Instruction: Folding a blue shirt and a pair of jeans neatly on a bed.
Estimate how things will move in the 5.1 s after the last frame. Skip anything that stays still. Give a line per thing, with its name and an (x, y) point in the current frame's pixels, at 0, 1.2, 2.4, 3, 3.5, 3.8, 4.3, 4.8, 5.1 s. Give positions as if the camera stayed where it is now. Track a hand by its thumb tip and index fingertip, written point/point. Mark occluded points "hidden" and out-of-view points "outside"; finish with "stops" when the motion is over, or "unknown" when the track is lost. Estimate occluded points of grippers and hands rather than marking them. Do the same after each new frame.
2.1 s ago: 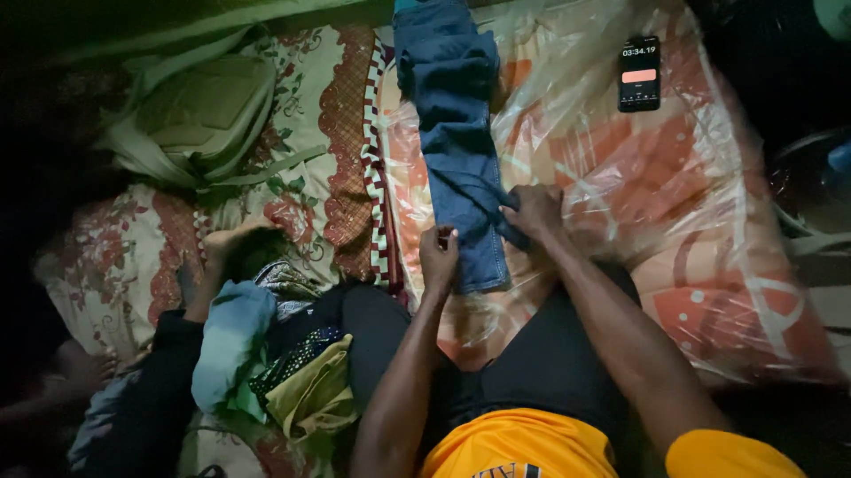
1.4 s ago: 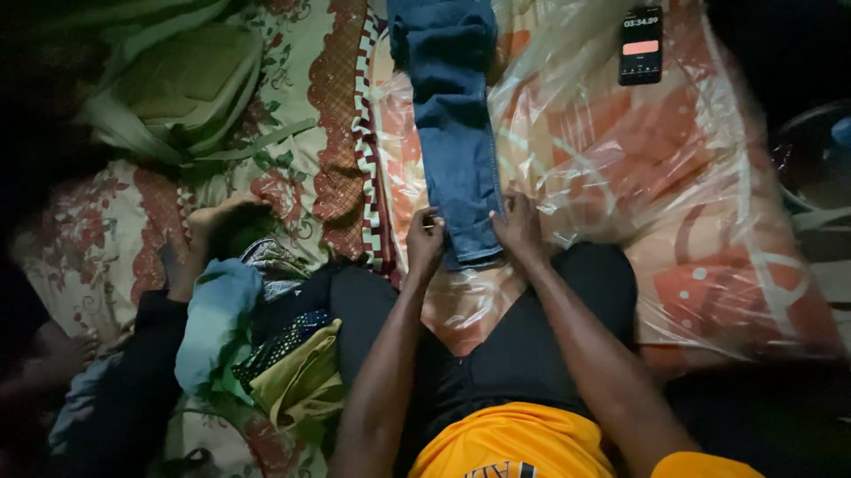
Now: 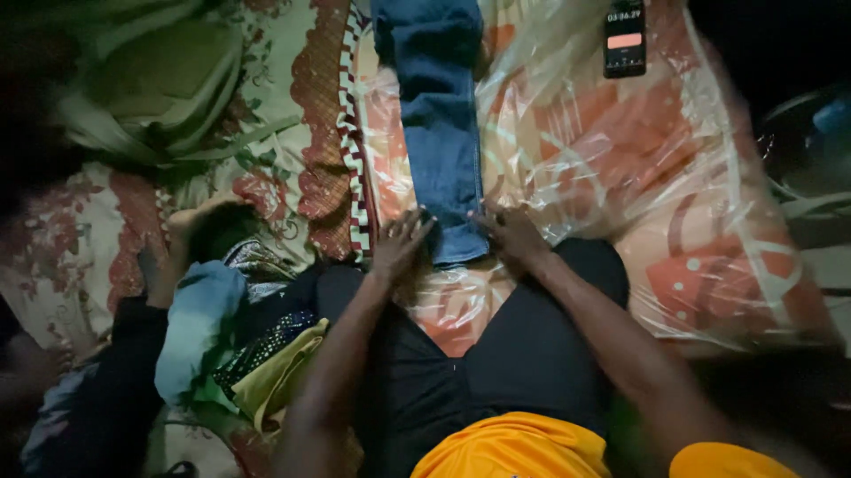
blue denim jeans: (437, 109) (441, 106) (441, 118) (434, 122) (441, 123) (430, 123) (431, 110) (435, 122) (430, 126)
left hand: (414, 237)/(428, 216) (428, 223)/(426, 228) (422, 256)/(435, 228) (429, 244)/(424, 247) (434, 244)/(419, 241) (413, 230)/(406, 235) (411, 197)/(400, 196) (428, 236)/(439, 222) (399, 250)/(422, 224)
right hand: (494, 235)/(478, 212) (473, 214)/(482, 219) (494, 247)/(470, 219) (470, 243)/(476, 238) (477, 227)/(486, 230) (484, 220)/(489, 219) (474, 186)/(486, 186) (479, 244)/(463, 226) (490, 248)/(459, 226)

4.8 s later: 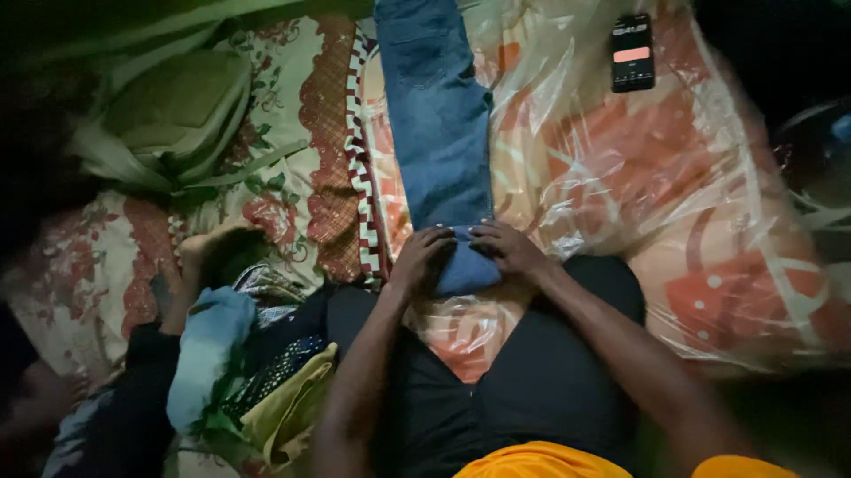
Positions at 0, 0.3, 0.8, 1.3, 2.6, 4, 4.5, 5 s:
blue denim jeans: (440, 138) (436, 142) (442, 138) (447, 150) (446, 150) (450, 173) (451, 157) (444, 158)
left hand: (437, 252)/(448, 238) (408, 267)/(430, 241) (423, 253)/(422, 248) (428, 238)/(423, 240) (430, 263)/(432, 237) (470, 141)/(481, 125) (458, 181)/(469, 153) (398, 230)/(400, 210)
right hand: (489, 259)/(472, 240) (501, 263)/(468, 241) (496, 244)/(489, 225) (486, 230)/(502, 235) (495, 273)/(481, 233) (511, 216)/(518, 221) (512, 221)/(511, 197) (524, 205)/(514, 181)

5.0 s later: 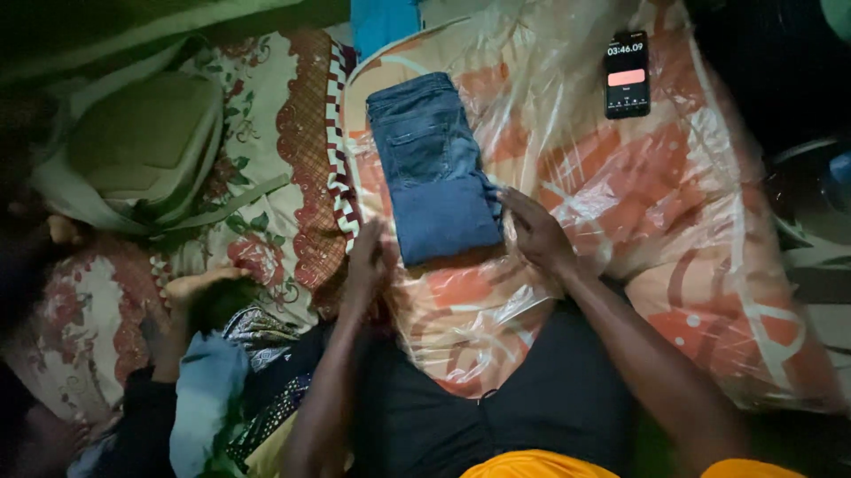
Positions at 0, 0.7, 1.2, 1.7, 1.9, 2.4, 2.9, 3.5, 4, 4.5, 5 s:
blue denim jeans: (431, 169) (431, 174) (431, 174) (429, 157) (435, 172) (431, 184) (434, 197) (438, 194) (426, 173) (435, 174) (423, 162)
left hand: (384, 242)/(385, 221) (393, 179)/(366, 171) (386, 230)/(382, 202) (395, 216)/(398, 191) (390, 211)/(391, 205) (379, 195)/(388, 207) (386, 201)/(388, 202) (395, 210)/(405, 223) (465, 202)/(431, 172) (416, 190)/(379, 173) (392, 172)/(379, 164)
right hand: (515, 219)/(505, 193) (442, 115)/(455, 103) (484, 160)/(478, 137) (494, 197)/(463, 178) (493, 200)/(486, 187) (473, 164)/(481, 173) (471, 169)/(477, 174) (455, 211)/(463, 191) (459, 173)/(440, 171) (467, 173)/(465, 163) (441, 166)/(438, 140)

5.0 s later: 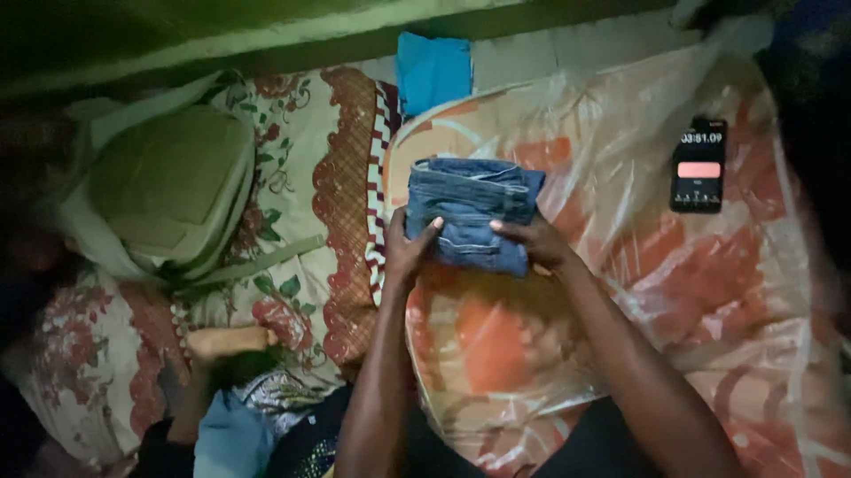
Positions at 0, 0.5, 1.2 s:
blue denim jeans: (472, 214) (486, 83) (438, 62)
left hand: (439, 220)/(425, 207) (444, 153)/(394, 136) (441, 168)/(413, 150)
right hand: (493, 224)/(489, 192) (518, 79)/(508, 78) (460, 46)/(486, 20)

